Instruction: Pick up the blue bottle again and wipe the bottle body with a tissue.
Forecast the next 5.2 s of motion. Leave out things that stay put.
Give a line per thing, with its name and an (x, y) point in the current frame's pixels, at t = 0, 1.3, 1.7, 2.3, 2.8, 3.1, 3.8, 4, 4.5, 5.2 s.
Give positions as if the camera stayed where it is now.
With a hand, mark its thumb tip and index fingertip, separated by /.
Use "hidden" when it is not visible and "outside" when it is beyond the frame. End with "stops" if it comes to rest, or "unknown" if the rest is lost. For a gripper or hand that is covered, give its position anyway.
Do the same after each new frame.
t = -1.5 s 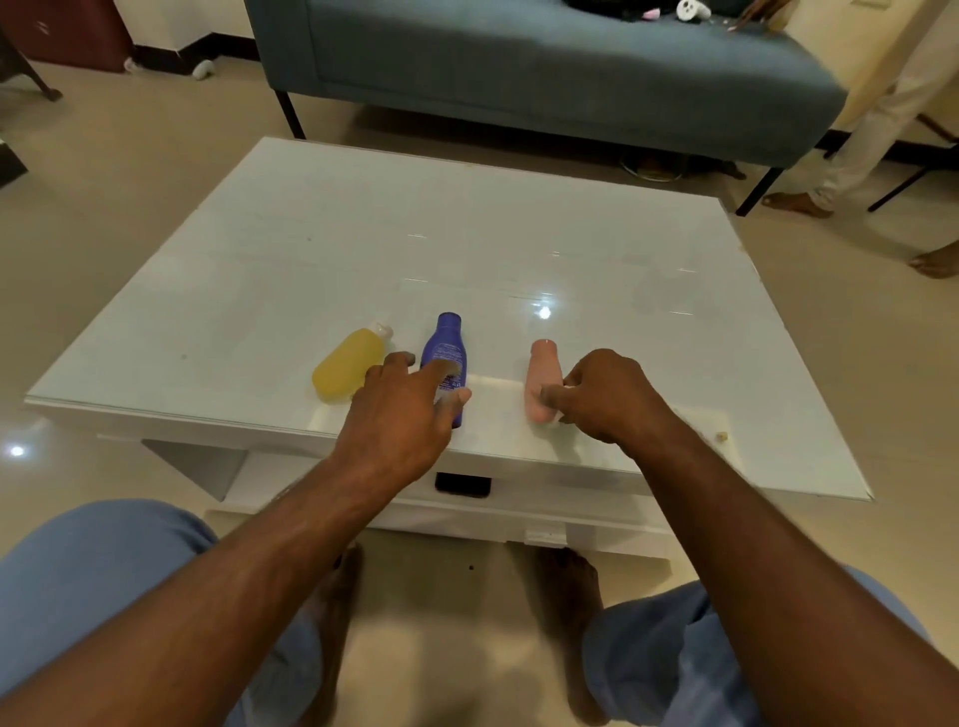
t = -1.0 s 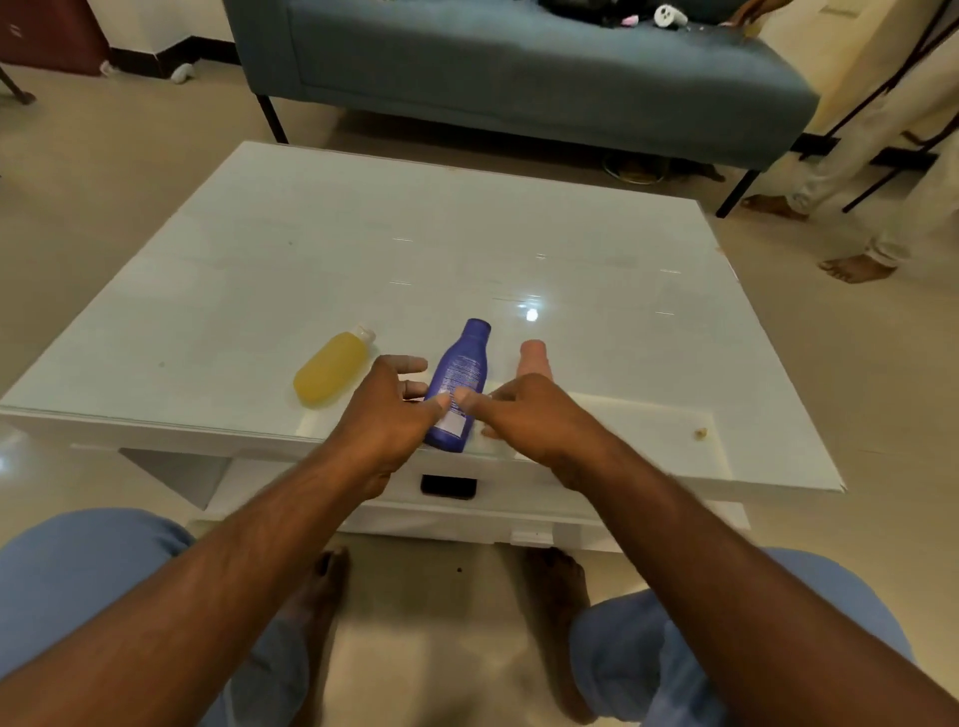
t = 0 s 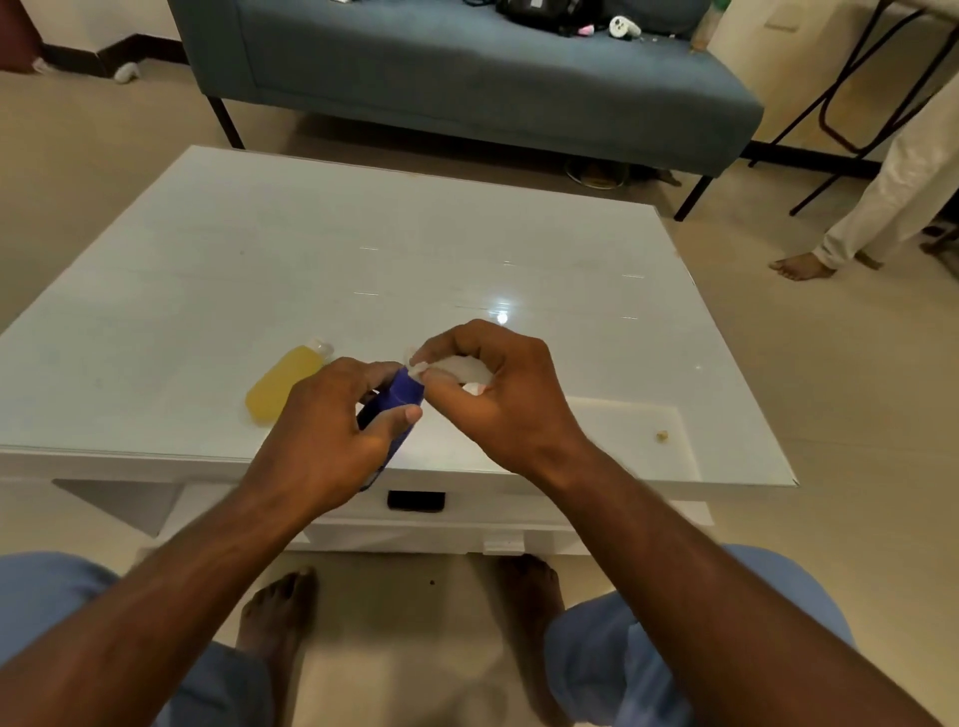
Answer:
blue bottle: (388, 415) (393, 398) (391, 391) (392, 393) (407, 338) (392, 332) (394, 326) (402, 320) (414, 337) (420, 347)
white tissue: (457, 372) (465, 357) (469, 363) (469, 366) (489, 328) (464, 320) (432, 297) (435, 298) (436, 326) (464, 319)
left hand: (418, 403)/(404, 368) (422, 398)/(405, 360) (421, 394)/(402, 350) (423, 401)/(406, 355) (433, 350)/(421, 316) (418, 344)/(416, 304) (420, 341)/(411, 307) (425, 327)/(426, 299) (431, 342)/(432, 306) (398, 423)/(392, 462)
right hand: (436, 370)/(425, 357) (442, 355)/(437, 348) (445, 361)/(436, 350) (442, 362)/(434, 356) (465, 323)/(457, 312) (445, 325)/(434, 308) (435, 315)/(426, 299) (440, 317)/(430, 298) (414, 349)/(419, 321) (426, 337)/(435, 313)

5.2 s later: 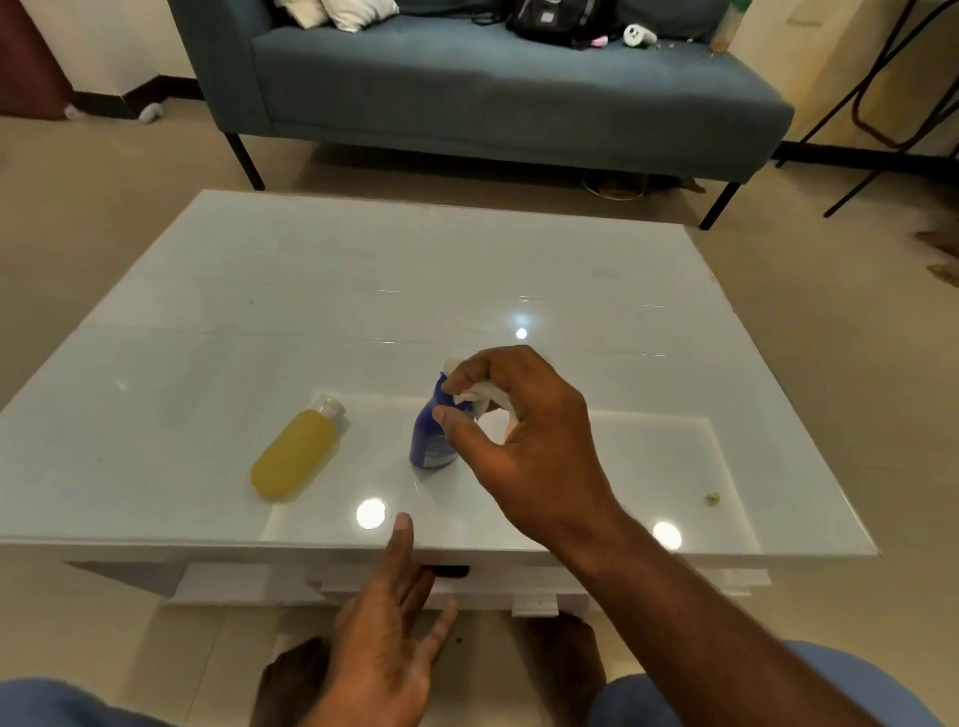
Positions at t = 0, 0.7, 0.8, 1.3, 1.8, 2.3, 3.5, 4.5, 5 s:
blue bottle: (436, 429) (447, 420) (448, 414) (431, 404) (424, 414) (388, 435) (399, 406) (427, 454) (424, 466)
white tissue: (485, 394) (503, 382) (504, 377) (494, 366) (473, 395) (408, 394) (448, 393) (475, 452) (442, 482)
left hand: (414, 508)/(410, 538) (418, 515)/(386, 515) (418, 520)/(387, 517) (512, 569)/(491, 587) (455, 425)/(449, 375) (428, 426)/(434, 398) (431, 427)/(414, 376) (421, 492)/(422, 445) (424, 505)/(416, 452)
right hand: (443, 415)/(453, 389) (463, 400)/(475, 370) (463, 394)/(476, 366) (453, 385)/(466, 354) (450, 414)/(451, 387) (427, 431)/(410, 412) (470, 403)/(456, 392) (494, 437)/(478, 424) (448, 476)/(438, 470)

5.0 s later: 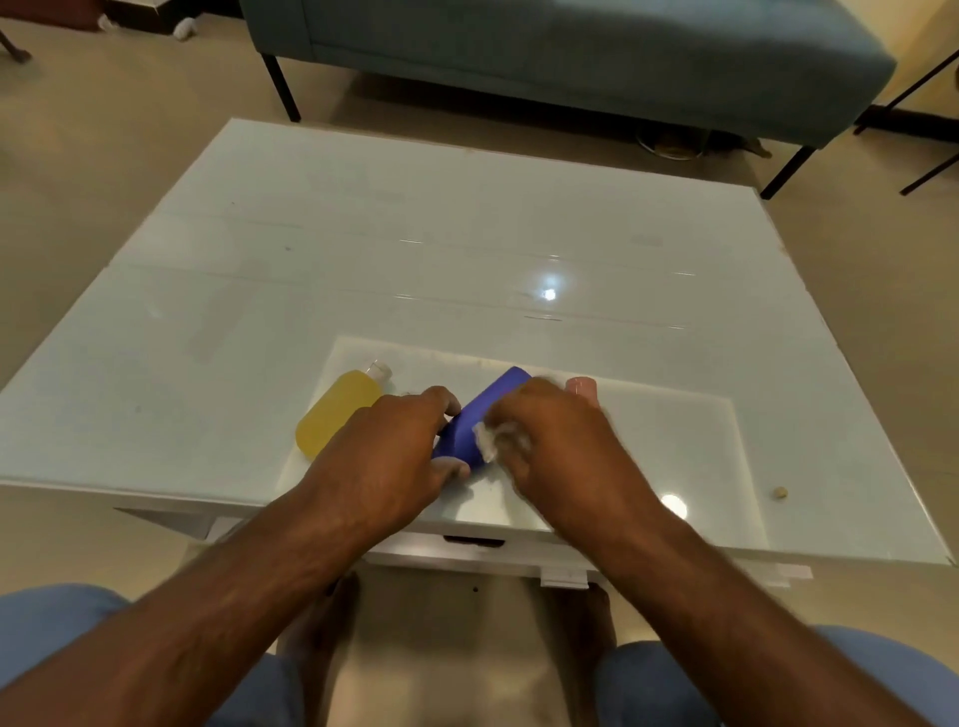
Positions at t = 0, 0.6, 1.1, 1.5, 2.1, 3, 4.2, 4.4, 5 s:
white tissue: (491, 439) (486, 436) (517, 402) (527, 397) (507, 427) (497, 436) (496, 433) (496, 434) (530, 404)
left hand: (471, 461)/(465, 406) (461, 469)/(447, 419) (460, 465)/(446, 417) (458, 463)/(443, 424) (446, 458)/(434, 419) (447, 457)/(435, 419) (445, 455)/(434, 419) (444, 457)/(432, 419) (422, 435)/(430, 411)
right hand: (499, 434)/(487, 426) (500, 432)/(486, 424) (536, 413)/(521, 405) (517, 429)/(518, 380) (518, 442)/(508, 432) (495, 452)/(484, 413) (493, 455)/(480, 423) (494, 455)/(482, 425) (545, 435)/(523, 400)

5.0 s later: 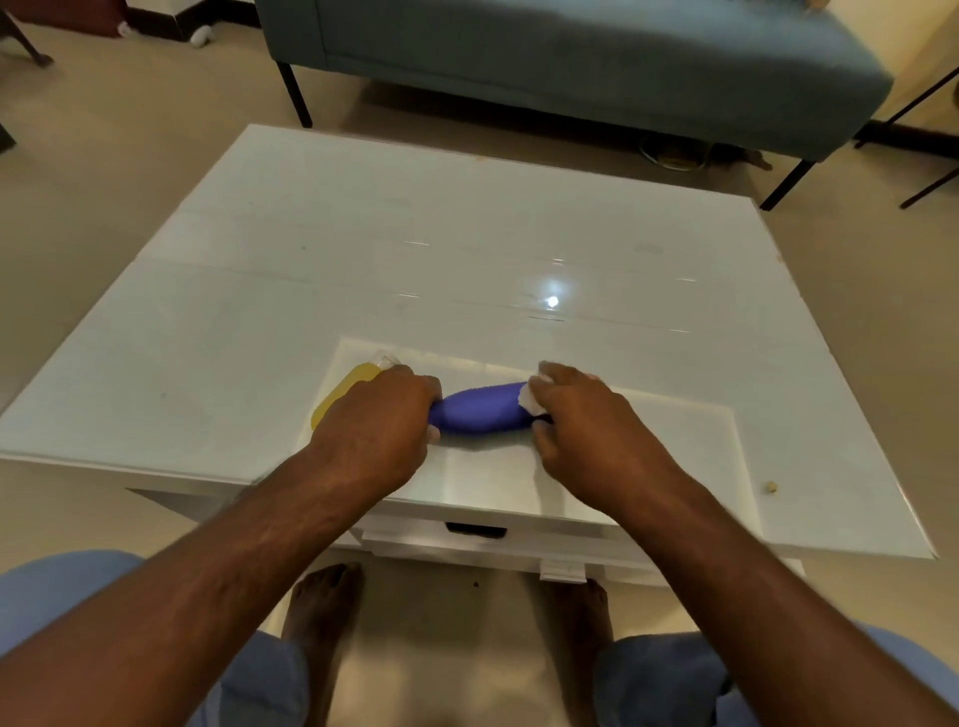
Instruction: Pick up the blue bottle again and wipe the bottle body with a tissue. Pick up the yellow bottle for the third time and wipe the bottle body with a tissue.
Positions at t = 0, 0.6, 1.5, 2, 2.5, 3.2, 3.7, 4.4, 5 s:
yellow bottle with white cap: (346, 387) (346, 387) (424, 427) (432, 417) (425, 403) (425, 404) (476, 434) (484, 424) (489, 437)
white tissue: (532, 397) (541, 425) (541, 409) (536, 358) (523, 419) (521, 362) (515, 406) (563, 346) (541, 377)
left hand: (430, 425)/(437, 403) (434, 387)/(433, 333) (398, 434)/(419, 368) (449, 399)/(413, 347) (432, 397)/(403, 376) (437, 423)/(428, 364) (481, 451)/(507, 398) (485, 445)/(487, 384) (501, 420)/(509, 423)
right hand: (546, 426)/(526, 394) (520, 442)/(535, 436) (546, 414)/(561, 397) (532, 379)/(538, 357) (517, 424)/(511, 397) (531, 380)/(520, 346) (495, 448)/(505, 354) (566, 359)/(560, 321) (521, 395)/(516, 371)

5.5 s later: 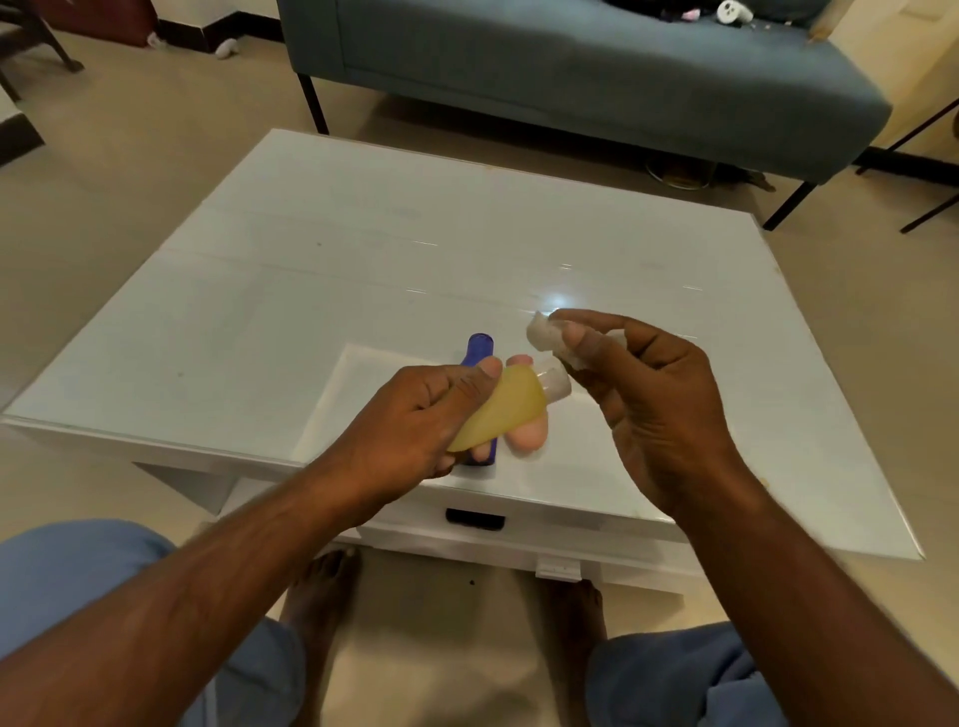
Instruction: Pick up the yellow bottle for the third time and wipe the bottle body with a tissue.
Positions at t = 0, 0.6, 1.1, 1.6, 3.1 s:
yellow bottle with white cap: (503, 405) (491, 416) (503, 391) (479, 402) (401, 400)
white tissue: (560, 339) (562, 373) (557, 359) (542, 363) hidden
left hand: (492, 362)/(495, 427) (485, 379)/(478, 449) (498, 357)/(503, 427) (473, 357)/(490, 454) (412, 407)/(374, 364)
right hand: (576, 344)/(559, 324) (537, 376)/(530, 357) (533, 377)/(530, 348) (529, 395)/(531, 352) (580, 461)/(598, 392)

